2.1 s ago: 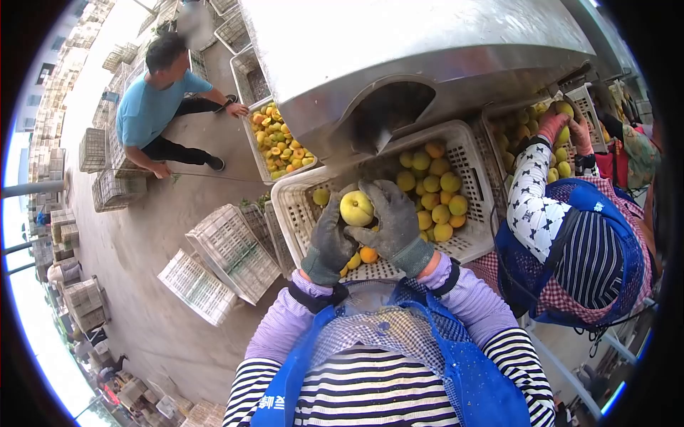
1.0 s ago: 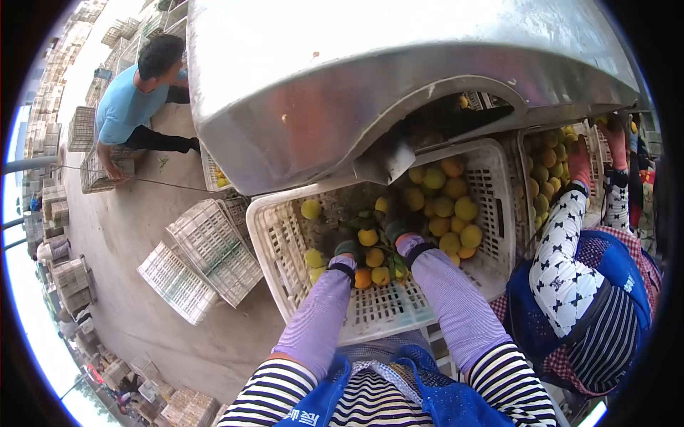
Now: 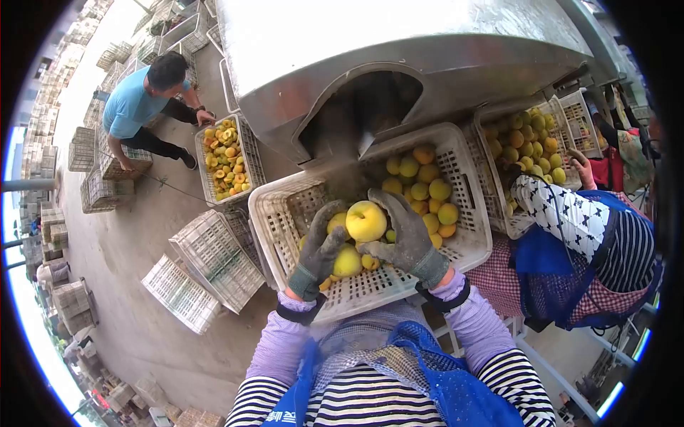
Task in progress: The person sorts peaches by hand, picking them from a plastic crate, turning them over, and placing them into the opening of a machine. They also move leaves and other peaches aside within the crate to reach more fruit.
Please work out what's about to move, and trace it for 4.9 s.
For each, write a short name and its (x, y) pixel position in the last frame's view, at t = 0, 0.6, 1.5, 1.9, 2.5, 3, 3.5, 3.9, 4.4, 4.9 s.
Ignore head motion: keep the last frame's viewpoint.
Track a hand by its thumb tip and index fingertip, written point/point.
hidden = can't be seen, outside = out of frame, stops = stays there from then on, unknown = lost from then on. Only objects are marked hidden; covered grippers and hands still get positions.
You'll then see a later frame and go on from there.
yellow peach: (366, 221) (347, 136) hidden hidden hidden hidden hidden hidden hidden hidden
yellow-green peach: (339, 224) (322, 231) (353, 173) (346, 133) hidden hidden hidden hidden hidden hidden
yellow-green peach: (345, 260) (327, 270) (335, 243) (330, 253) (342, 217) (338, 115) hidden hidden hidden hidden
yellow-green peach: hidden hidden hidden hidden hidden hidden hidden (377, 197) (361, 241) (342, 131)
orange-yellow peach: hidden hidden hidden hidden hidden hidden hidden (340, 209) (314, 221) (312, 227)
left hand: (344, 230)/(341, 206) (311, 231)/(323, 205) (341, 221)/(342, 206) (337, 242)/(333, 215) (313, 218)/(334, 203) (310, 225)/(312, 215) (384, 221)/(374, 205) (348, 207)/(343, 205) (304, 232)/(328, 217) (301, 233)/(321, 217)
right hand: (362, 249)/(372, 194) (341, 143)/(359, 116) (339, 197)/(363, 151) (336, 140)/(354, 117) (336, 248)/(354, 192) (335, 124)/(351, 97) (386, 190)/(386, 188) (373, 206)/(375, 185) (345, 271)/(378, 210) (335, 148)/(355, 115)

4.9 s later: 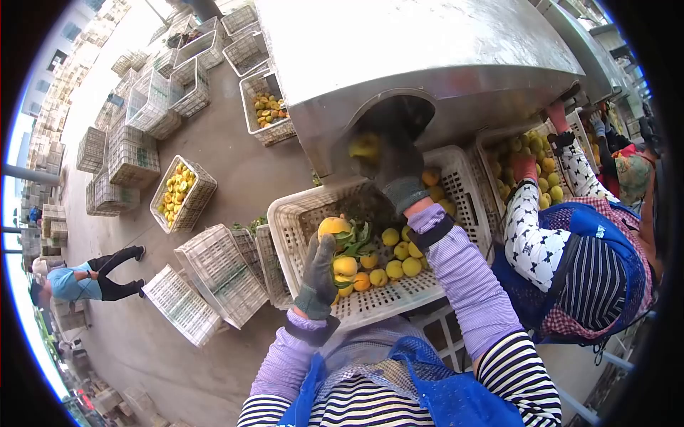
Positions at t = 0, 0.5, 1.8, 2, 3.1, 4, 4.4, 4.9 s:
orange-yellow peach: (335, 231) (352, 227) hidden hidden hidden hidden hidden hidden
yellow peach: (344, 268) (345, 254) (341, 249) (331, 254) (363, 119) hidden hidden hidden
sprig of green leaves: (357, 237) hidden (355, 232) (369, 212) hidden hidden hidden hidden
left hand: (325, 234)/(342, 223) (326, 231)/(328, 208) (312, 224)/(348, 213) (313, 245)/(329, 230) (321, 250)/(317, 246) (334, 275)/(325, 269) (336, 275)/(327, 271) (344, 240)/(349, 247)
right hand: (357, 161)/(375, 132) (352, 244)/(347, 207) (353, 252)/(346, 205) (366, 232)/(371, 186) (361, 132)/(378, 111) (362, 262)/(372, 239) (351, 248)/(353, 251) (354, 231)/(351, 237)

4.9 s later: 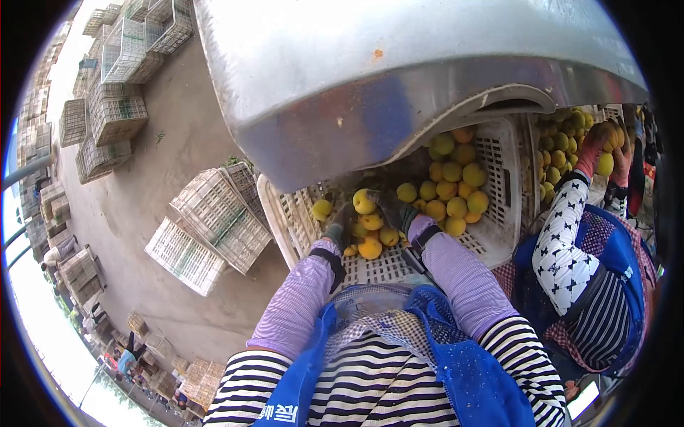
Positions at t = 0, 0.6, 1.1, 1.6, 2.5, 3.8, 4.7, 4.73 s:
pale yellow peach: (366, 201) (385, 269) (404, 270) (390, 128) hidden hidden hidden hidden
yellow-green peach: hidden (370, 211) (369, 230) (350, 233) (385, 252) hidden hidden hidden
golden blushed peach: hidden (338, 246) (338, 269) (317, 266) (363, 307) (377, 242) hidden hidden
left hand: (355, 202)/(359, 205) (300, 237)/(354, 211) (288, 264)/(349, 225) (272, 252)/(327, 229) (362, 271)/(367, 228) (372, 231)/(357, 183) (347, 198)/(329, 192) (347, 201)/(331, 195)
right hand: (367, 192)/(362, 193) (396, 302)/(394, 224) (382, 284)/(429, 239) (377, 141)/(396, 108) (415, 262)/(416, 221) (371, 274)/(392, 205) (427, 174)/(432, 163) (427, 180)/(431, 170)

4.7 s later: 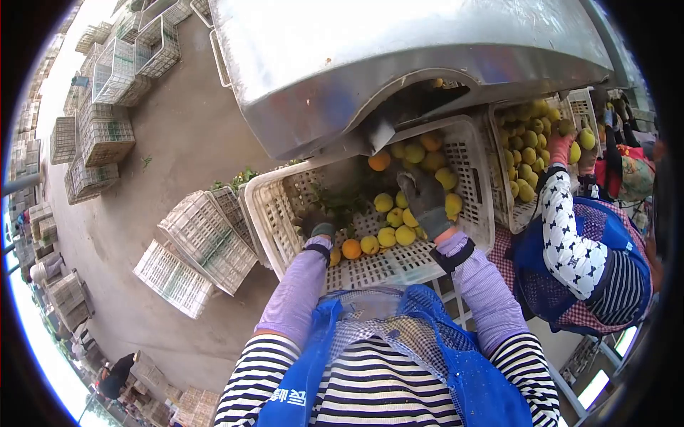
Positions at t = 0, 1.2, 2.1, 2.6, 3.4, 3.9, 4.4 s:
yellow peach: hidden (381, 213) (370, 137) hidden hidden hidden hidden
orange peach: (351, 249) (345, 203) (333, 202) (321, 203) (372, 199) (375, 162) (367, 107)
yellow-green peach: hidden (339, 238) (341, 248) (333, 251) (347, 238) (368, 232) (344, 229)
left hand: (328, 212)/(313, 207) (348, 214)/(342, 197) (335, 221)/(335, 191) (310, 217)/(332, 194) (363, 223)/(341, 178) (368, 198)/(347, 150) (341, 208)/(335, 183)
right hand: (399, 181)/(402, 172) (384, 226)/(374, 190) (358, 152)/(381, 112) (359, 150)/(384, 92) (369, 236)/(387, 160) (363, 197)/(393, 126) (341, 130)/(364, 91)

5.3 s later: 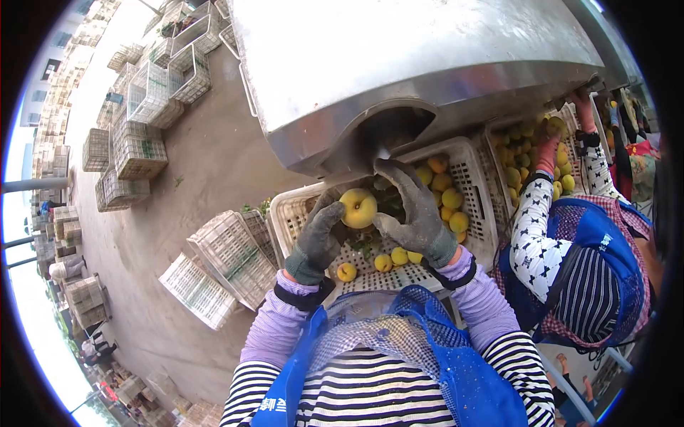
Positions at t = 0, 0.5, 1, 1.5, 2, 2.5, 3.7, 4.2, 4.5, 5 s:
yellow-green peach: (358, 208) (362, 144) hidden hidden hidden hidden hidden hidden hidden hidden
yellow peach: hidden hidden hidden hidden (388, 216) (386, 252) (366, 157) hidden hidden hidden
orange-yellow peach: hidden hidden hidden hidden (353, 220) (352, 230) (332, 220) (349, 214) (370, 187) (365, 143)
yellow peach: hidden hidden hidden hidden (353, 250) (355, 267) (337, 258) (347, 261) (364, 254) (351, 251)
left hand: (341, 206)/(355, 187) (329, 220)/(330, 213) (366, 267)/(351, 260) (390, 266)/(383, 252) (348, 220)/(354, 216) (338, 232)/(352, 219) (314, 222)/(334, 210) (332, 223)/(352, 207) (348, 206)/(366, 188) (331, 213)/(352, 205)
right hand: (372, 226)/(378, 173) (350, 160)/(366, 126) (405, 244)/(404, 239) (391, 258)/(391, 251) (398, 201)/(384, 202) (377, 278)/(383, 224) (357, 170)/(384, 145) (353, 251)/(367, 195) (357, 212)/(381, 162) (351, 156)/(364, 127)

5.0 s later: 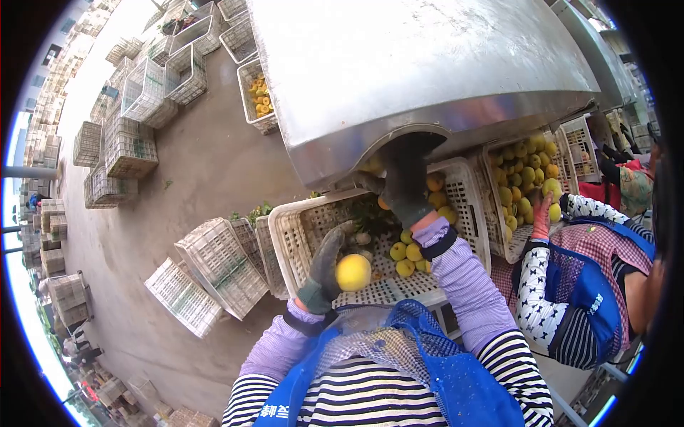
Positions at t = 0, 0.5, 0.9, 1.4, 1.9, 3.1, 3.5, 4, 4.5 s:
white plastic crate: (379, 237) (379, 237) (379, 237) (379, 237) (375, 260) (372, 261) (370, 259) (357, 258) (357, 258)
yellow peach: (353, 272) (367, 252) (368, 245) hidden hidden hidden hidden hidden hidden
left hand: (335, 234)/(354, 225) (349, 235)/(374, 227) (336, 229)/(364, 224) (330, 250)/(340, 235) (292, 287)/(275, 272) (272, 292)/(263, 278) (273, 293)/(265, 280) (395, 290)/(402, 267) (384, 271)/(376, 251)
right hand: (357, 177)/(372, 149) (369, 271)/(373, 226) (370, 271)/(384, 217) (357, 182)/(379, 147) (478, 232)/(493, 226) (464, 232)/(466, 227) (466, 235)/(469, 228) (409, 236)/(410, 230) (418, 226)/(419, 216)

